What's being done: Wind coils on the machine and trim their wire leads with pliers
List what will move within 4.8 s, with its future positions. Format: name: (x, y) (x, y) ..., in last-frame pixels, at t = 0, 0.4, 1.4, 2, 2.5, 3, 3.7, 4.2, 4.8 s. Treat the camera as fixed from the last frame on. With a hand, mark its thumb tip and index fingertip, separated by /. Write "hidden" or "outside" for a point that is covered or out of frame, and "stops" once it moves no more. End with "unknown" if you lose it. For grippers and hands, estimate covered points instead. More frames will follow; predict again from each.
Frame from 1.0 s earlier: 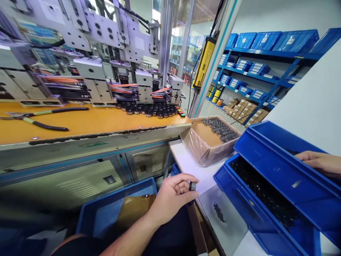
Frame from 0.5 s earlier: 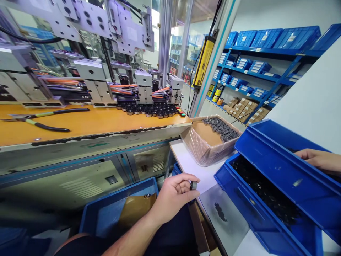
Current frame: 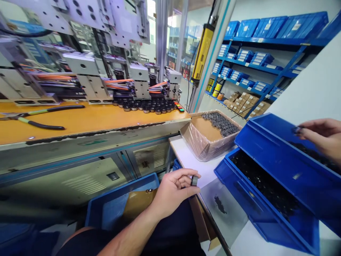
silver metal stator ring: (194, 181) (215, 189) (216, 188) (220, 191) (221, 192) (223, 187) (221, 186) (219, 184) (215, 183)
black plastic end cap: hidden (221, 190) (221, 189) (225, 192) (221, 189) (222, 183) (220, 181) (219, 181) (216, 179)
left hand: (201, 191)/(200, 177) (220, 201)/(219, 183) (222, 201)/(220, 182) (231, 204)/(223, 186) (219, 198)/(225, 188) (223, 187)/(223, 177) (218, 184)/(220, 178) (214, 186)/(217, 179) (213, 184)/(214, 178)

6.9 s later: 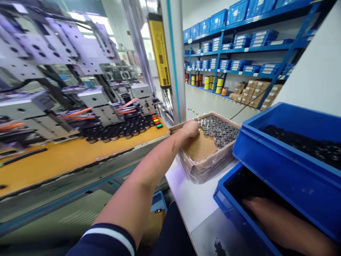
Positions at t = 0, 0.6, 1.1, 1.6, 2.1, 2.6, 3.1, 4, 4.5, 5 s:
silver metal stator ring: hidden (155, 233) outside outside outside outside outside outside outside outside
black plastic end cap: hidden hidden hidden (196, 233) outside outside outside outside stops
left hand: (201, 131)/(199, 128) (154, 255)/(158, 206) outside outside outside outside outside outside outside outside

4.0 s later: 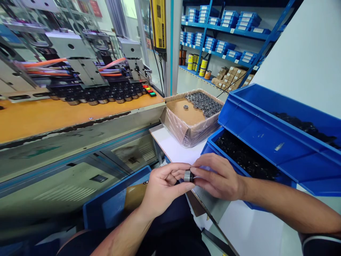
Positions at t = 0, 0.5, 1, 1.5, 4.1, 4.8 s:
silver metal stator ring: (187, 176) (186, 175) (186, 176) (187, 178) (167, 179) (180, 176)
black plastic end cap: hidden hidden hidden hidden (195, 163) (186, 177)
left hand: (195, 186)/(192, 168) (195, 186)/(193, 168) (194, 186)/(192, 167) (194, 191)/(191, 171) (178, 203)/(174, 171) (187, 188)/(183, 168)
right hand: (195, 180)/(192, 173) (195, 181)/(191, 172) (195, 179)/(191, 173) (194, 185)/(192, 174) (205, 162)/(203, 157) (189, 179)/(182, 172)

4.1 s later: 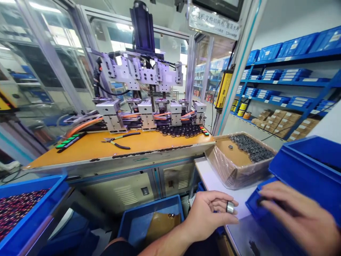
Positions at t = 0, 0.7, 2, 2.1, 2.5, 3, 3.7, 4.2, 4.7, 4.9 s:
silver metal stator ring: (230, 208) (240, 209) (248, 215) (248, 217) (246, 217) (200, 163) hidden hidden hidden hidden
silver metal stator ring: (231, 147) (231, 147) (231, 147) (231, 147) (231, 147) (231, 147) (231, 147) (233, 146) (236, 161) (224, 186)
black plastic end cap: (259, 201) (247, 212) (248, 209) (247, 210) (246, 213) hidden hidden hidden hidden hidden
left hand: (244, 233)/(234, 203) (247, 226)/(244, 202) (248, 215)/(245, 200) (241, 208)/(246, 198) (245, 222)/(252, 212) (202, 165)/(200, 162) (170, 137)/(169, 136) (236, 148)/(234, 144) (239, 164)/(239, 160) (225, 190)/(225, 180)
right hand: (270, 202)/(267, 197) (250, 216)/(245, 205) (250, 221)/(249, 211) (252, 221)/(249, 211) (253, 224)/(248, 213) (245, 221)/(243, 205) (276, 198)/(270, 193) (281, 217)/(279, 224) (275, 198)/(271, 201) (279, 190)/(275, 189)

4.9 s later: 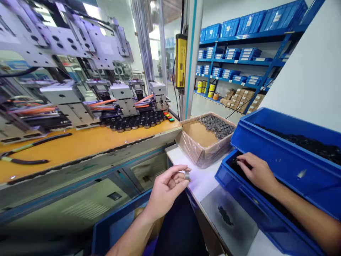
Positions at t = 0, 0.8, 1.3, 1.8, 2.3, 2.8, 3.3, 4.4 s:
silver metal stator ring: (187, 175) (198, 215) (198, 216) (198, 216) (198, 217) (198, 215) (197, 215) (199, 221)
left hand: (187, 180)/(188, 169) (205, 232)/(202, 209) (206, 230)/(202, 206) (206, 232)/(203, 207) (207, 233)/(203, 209) (206, 231)/(203, 206) (205, 231)/(203, 209) (209, 239)/(205, 213)
right hand: (237, 162)/(235, 161) (211, 217)/(206, 213) (209, 222)/(202, 215) (208, 225)/(201, 215) (208, 224)/(203, 215) (208, 223)/(203, 215) (206, 224)/(201, 214) (206, 229)/(203, 216)

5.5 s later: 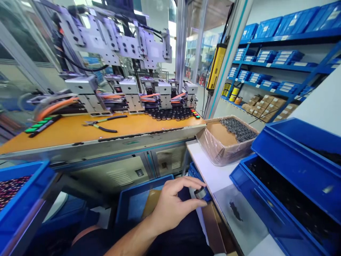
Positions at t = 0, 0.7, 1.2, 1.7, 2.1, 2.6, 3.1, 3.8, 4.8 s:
silver metal stator ring: (201, 193) (143, 198) (105, 168) (60, 114) outside outside outside outside outside
black plastic end cap: hidden hidden (117, 155) (58, 108) outside outside outside outside outside
left hand: (207, 204)/(203, 188) (149, 213)/(152, 192) (113, 176)/(115, 159) (72, 122)/(60, 105) outside outside outside (35, 12)/outside (33, 7)/(38, 0)

